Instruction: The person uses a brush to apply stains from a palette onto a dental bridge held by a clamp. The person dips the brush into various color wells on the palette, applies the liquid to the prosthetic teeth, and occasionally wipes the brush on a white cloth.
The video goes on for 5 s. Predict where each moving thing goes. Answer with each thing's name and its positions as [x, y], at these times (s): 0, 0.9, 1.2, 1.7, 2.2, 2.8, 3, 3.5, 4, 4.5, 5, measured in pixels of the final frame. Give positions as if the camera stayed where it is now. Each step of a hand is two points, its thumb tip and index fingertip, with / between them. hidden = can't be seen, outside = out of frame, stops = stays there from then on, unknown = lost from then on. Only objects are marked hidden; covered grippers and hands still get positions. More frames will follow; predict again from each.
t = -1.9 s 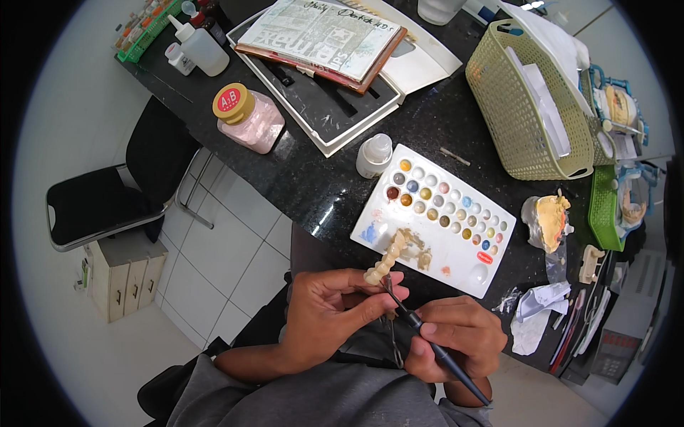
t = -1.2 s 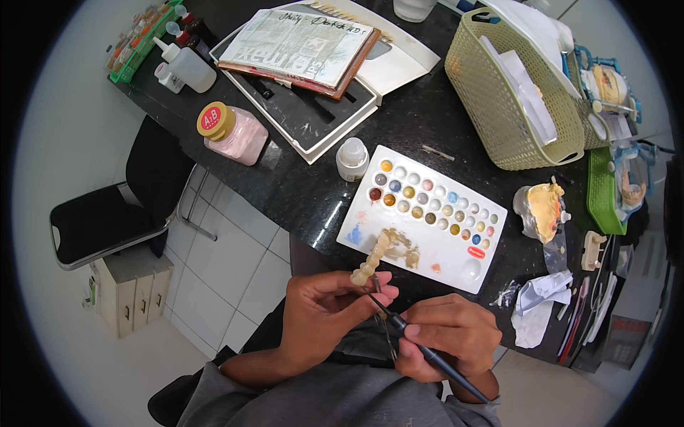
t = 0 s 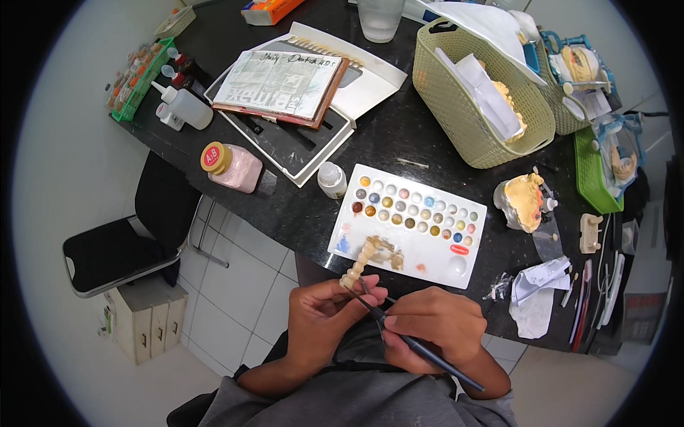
dental bridge in metal clamp: [359, 266] [356, 267] [357, 270] [358, 272] [359, 272] [358, 275] [358, 277] [358, 280] [360, 280] stops
dark-handled stain brush: [421, 348] [431, 351] [439, 347] [438, 341] [439, 343] [445, 343] [448, 344] [450, 342] [452, 340] [455, 340] [484, 373]
right hand: [388, 328]/[394, 319] [393, 324]/[401, 314] [400, 323]/[412, 313] [399, 318]/[413, 306] [401, 317]/[415, 306] [407, 316]/[420, 306] [412, 317]/[425, 308] unknown

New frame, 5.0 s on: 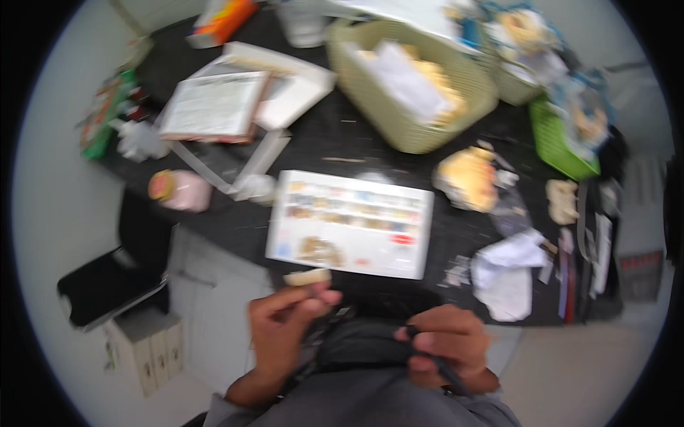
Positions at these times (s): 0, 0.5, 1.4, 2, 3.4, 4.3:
dental bridge in metal clamp: [308, 278] [413, 310] [423, 307] [428, 315] [511, 295] [515, 289]
dark-handled stain brush: [440, 365] [561, 323] [552, 290] [547, 295] [560, 226] [568, 260]
small clear plastic bag with shade tab: [511, 213] [511, 213] [511, 213] [511, 213] [527, 197] [522, 232]
left hand: [317, 301]/[318, 286] [419, 331]/[416, 318] [424, 330]/[427, 319] [428, 338]/[433, 323] [458, 309]/[483, 297] [483, 276]/[509, 265]
right hand: [403, 355]/[414, 339] [558, 288]/[571, 274] [549, 272]/[565, 253] [542, 278]/[555, 262] [542, 206]/[539, 197] [549, 236]/[537, 222]

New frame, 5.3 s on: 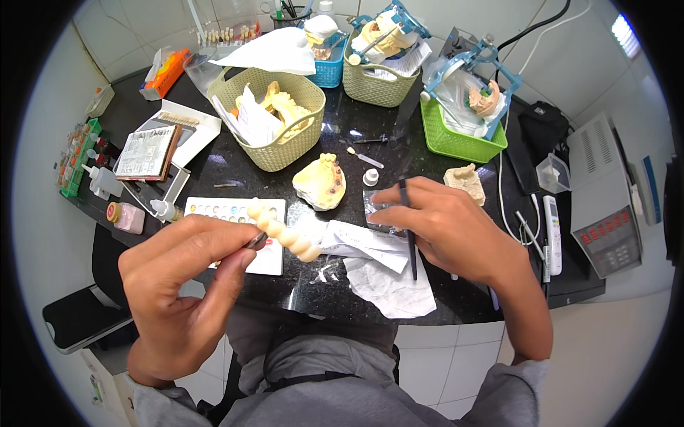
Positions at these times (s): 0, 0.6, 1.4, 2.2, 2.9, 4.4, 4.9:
dental bridge in metal clamp: [283, 233] [236, 301] [174, 307] [262, 338] [296, 349] [323, 336] [349, 340]
dark-handled stain brush: [409, 226] [430, 119] [152, 93] [495, 256] [499, 235] hidden [415, 358]
small clear plastic bag with shade tab: [383, 211] [429, 207] stops
folded white paper slip: [363, 243] [363, 243] [363, 243] [363, 243] [424, 189] [398, 222] [398, 222]
single tooth shade tab: hidden hidden hidden hidden hidden [462, 202] [380, 347]
left hand: [237, 253]/[250, 233] [219, 317]/[220, 304] [174, 318]/[171, 310] [280, 357]/[272, 339] [303, 364]/[304, 349] [322, 354]/[327, 333] [346, 358]/[353, 352]
right hand: [416, 228]/[391, 216] [408, 185]/[412, 152] [158, 96]/[165, 86] [473, 262]/[485, 254] [483, 233]/[483, 219] [444, 237]/[452, 218] [380, 356]/[384, 349]

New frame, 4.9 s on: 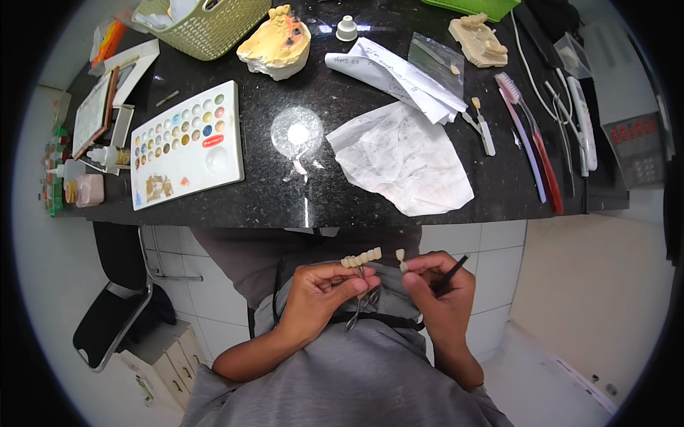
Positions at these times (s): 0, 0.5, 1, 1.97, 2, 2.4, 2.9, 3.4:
dental bridge in metal clamp: [361, 258] [344, 263] [342, 261] [346, 263] [346, 263] [346, 271] [209, 285] [175, 271]
dark-handled stain brush: [449, 274] [429, 272] [427, 271] [426, 276] [426, 276] [492, 301] [451, 222] [146, 88]
single tooth shade tab: [402, 262] [377, 259] [372, 260] [374, 262] [373, 262] [431, 250] [305, 160] hidden
left hand: [362, 283]/[369, 273] [350, 281]/[357, 265] [348, 280]/[354, 266] [352, 287]/[357, 271] [352, 287]/[357, 272] [346, 291]/[353, 278] [207, 283]/[200, 266] [171, 259]/[165, 247]
right hand: [404, 275]/[408, 265] [383, 278]/[386, 262] [380, 279]/[383, 262] [379, 281]/[382, 265] [379, 281]/[382, 265] [435, 274]/[445, 265] unknown

